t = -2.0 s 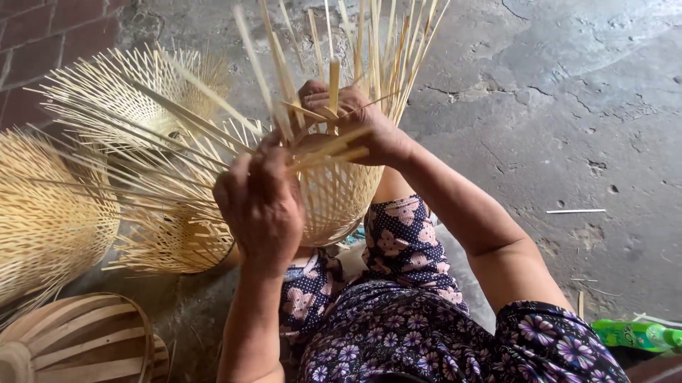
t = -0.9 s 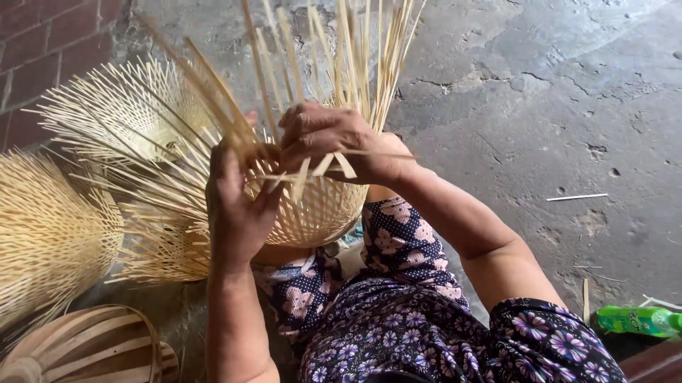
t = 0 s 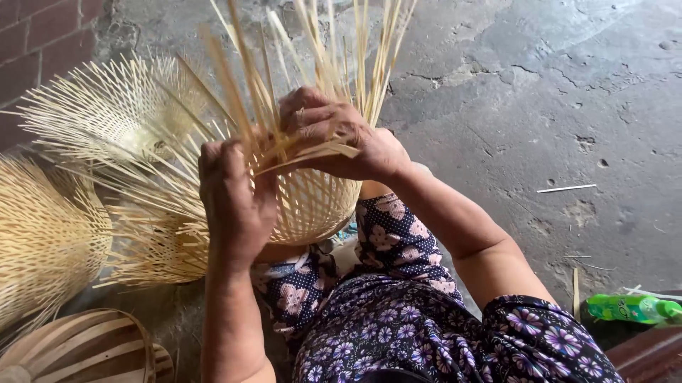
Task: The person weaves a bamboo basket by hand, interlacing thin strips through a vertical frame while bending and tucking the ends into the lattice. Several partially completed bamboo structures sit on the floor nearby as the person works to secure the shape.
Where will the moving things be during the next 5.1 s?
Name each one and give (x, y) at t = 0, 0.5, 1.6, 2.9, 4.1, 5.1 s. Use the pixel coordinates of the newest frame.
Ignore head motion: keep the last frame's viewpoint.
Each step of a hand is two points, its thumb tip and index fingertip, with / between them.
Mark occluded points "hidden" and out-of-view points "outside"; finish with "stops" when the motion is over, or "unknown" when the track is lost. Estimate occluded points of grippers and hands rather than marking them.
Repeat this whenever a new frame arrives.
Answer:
partly woven bamboo basket: (302, 186) (307, 184) (304, 186) (307, 187) (306, 191) (316, 188)
left hand: (274, 157)/(260, 145) (279, 158)/(282, 161) (290, 156)/(272, 146) (288, 162)/(267, 141) (291, 165)/(277, 124) (310, 158)/(290, 136)
right hand: (285, 163)/(285, 142) (301, 138)/(303, 128) (339, 214)/(344, 158) (306, 174)/(308, 160) (305, 170)/(305, 151) (324, 148)/(327, 136)

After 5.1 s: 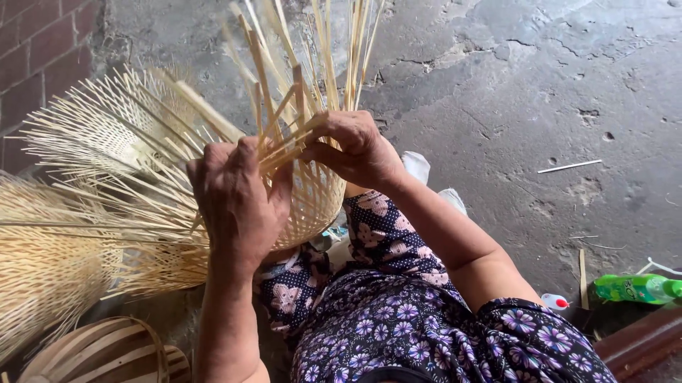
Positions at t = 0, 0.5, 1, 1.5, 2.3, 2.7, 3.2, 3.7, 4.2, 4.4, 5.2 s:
partly woven bamboo basket: (298, 194) (298, 193) (297, 195) (296, 196) (284, 196) (283, 197) (296, 195) (294, 193) (274, 203) (283, 197) (282, 192)
left hand: (291, 163)/(267, 144) (284, 155)/(279, 145) (286, 159)/(270, 147) (295, 172)/(270, 156) (269, 170)/(261, 171) (255, 166)/(238, 158) (240, 191)/(244, 162) (276, 214)/(264, 207) (254, 171)/(232, 169) (258, 178)/(248, 181) (263, 174)/(255, 183)
right hand: (301, 153)/(303, 141) (312, 136)/(295, 106) (309, 153)/(303, 137) (278, 148)/(273, 132) (270, 152)/(260, 134) (267, 157)/(260, 144) (266, 164)/(237, 152) (257, 162)/(236, 154) (268, 160)/(256, 169) (262, 152)/(255, 147) (251, 143)/(255, 144)

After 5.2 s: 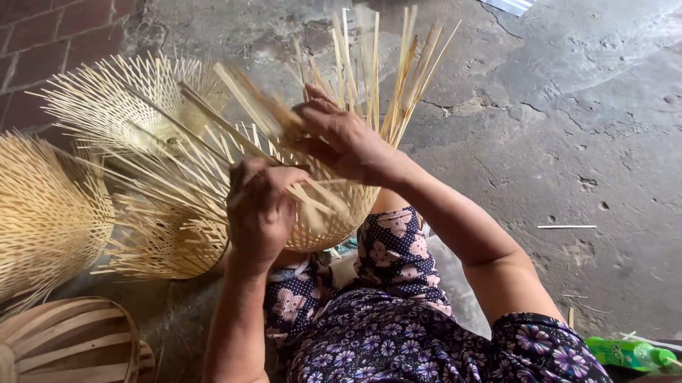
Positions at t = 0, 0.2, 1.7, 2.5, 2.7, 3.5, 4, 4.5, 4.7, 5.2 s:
partly woven bamboo basket: (318, 194) (318, 191) (304, 198) (322, 194) (329, 192) (319, 197) (322, 193) (307, 190) (316, 183) (319, 183)
left hand: (305, 172)/(297, 179) (300, 174)/(291, 171) (282, 173)/(264, 165) (307, 172)/(305, 169) (322, 178)/(322, 176) (299, 172)/(290, 173) (304, 181)/(294, 180) (237, 186)/(208, 173) (252, 192)/(223, 175) (281, 174)/(248, 153)
right hand: (300, 142)/(303, 143) (299, 151)/(298, 135) (291, 170)/(291, 161) (309, 129)/(309, 124) (310, 142)/(307, 126) (303, 161)/(309, 149) (289, 156)/(289, 135) (312, 155)/(312, 142) (341, 116)/(348, 104) (311, 123)/(320, 118)

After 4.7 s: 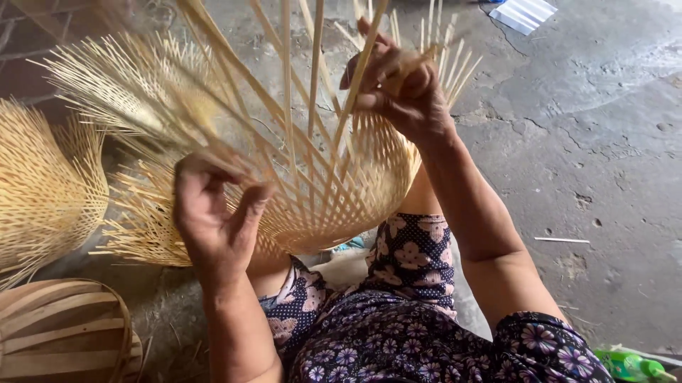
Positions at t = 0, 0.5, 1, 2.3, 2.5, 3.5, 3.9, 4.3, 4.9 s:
partly woven bamboo basket: (330, 176) (333, 176) (344, 180) (336, 184) (336, 185) (328, 177) (335, 175) stops
left hand: (266, 179)/(238, 160) (295, 164)/(265, 139) (312, 150)/(304, 153) (306, 151)/(295, 152) (314, 154)/(304, 157) (271, 165)/(256, 157) (271, 173)/(249, 151) (292, 174)/(273, 144) (305, 168)/(287, 153)
right hand: (362, 109)/(370, 97) (329, 115)/(338, 111) (328, 123)/(332, 107) (337, 114)/(330, 112) (335, 114)/(325, 109) (338, 111)/(336, 110) (363, 98)/(371, 101) (351, 105)/(357, 108) (338, 107)/(338, 103)

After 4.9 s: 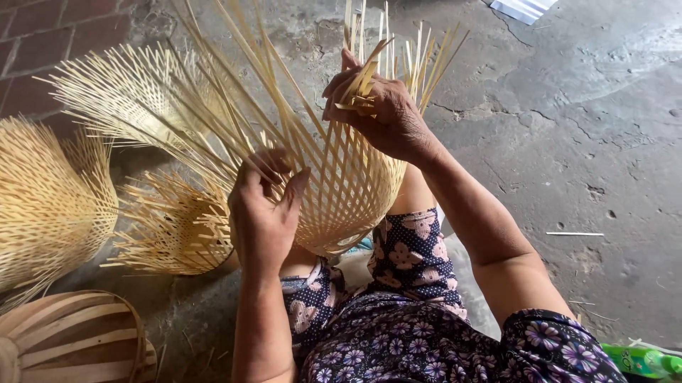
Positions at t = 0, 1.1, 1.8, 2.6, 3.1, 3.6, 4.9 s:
partly woven bamboo basket: (332, 181) (344, 190) (331, 191) (332, 191) (334, 187) (330, 193) (344, 183)
left hand: (301, 173)/(284, 159) (323, 180)/(326, 182) (309, 184)/(302, 178) (309, 178)/(299, 179) (301, 187)/(300, 189) (304, 185)/(294, 185) (307, 179)/(297, 172)
right hand: (331, 111)/(331, 108) (308, 154)/(319, 132) (324, 127)/(303, 121) (309, 167)/(312, 154) (300, 152)/(312, 126) (298, 172)/(310, 153) (351, 118)/(359, 117)

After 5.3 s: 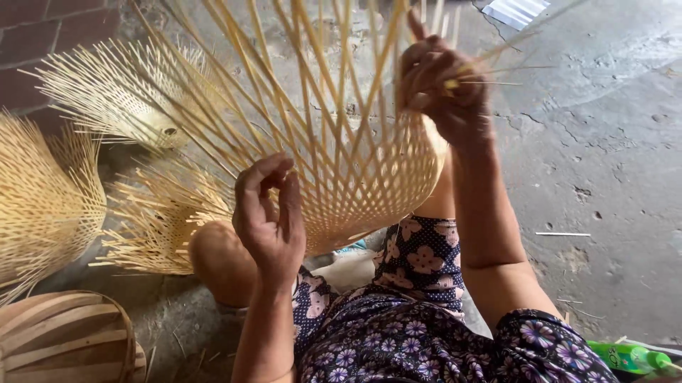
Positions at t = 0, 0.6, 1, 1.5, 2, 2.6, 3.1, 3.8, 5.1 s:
partly woven bamboo basket: (352, 176) (333, 181) (333, 180) (339, 181) (342, 180) (340, 181) (349, 185) (341, 191) (342, 187)
left hand: (294, 177)/(281, 161) (293, 177)/(275, 161) (292, 176)/(274, 138) (301, 174)/(284, 164) (312, 173)/(284, 155) (308, 179)/(302, 178) (324, 182)/(321, 183) (315, 173)/(304, 172) (312, 182)/(304, 182)
right hand: (427, 86)/(420, 36) (330, 109)/(339, 110) (327, 112)/(336, 114) (325, 112)/(336, 112) (322, 123)/(338, 116) (318, 124)/(324, 115) (317, 142)/(318, 108) (324, 159)/(319, 145) (301, 147)/(319, 123)

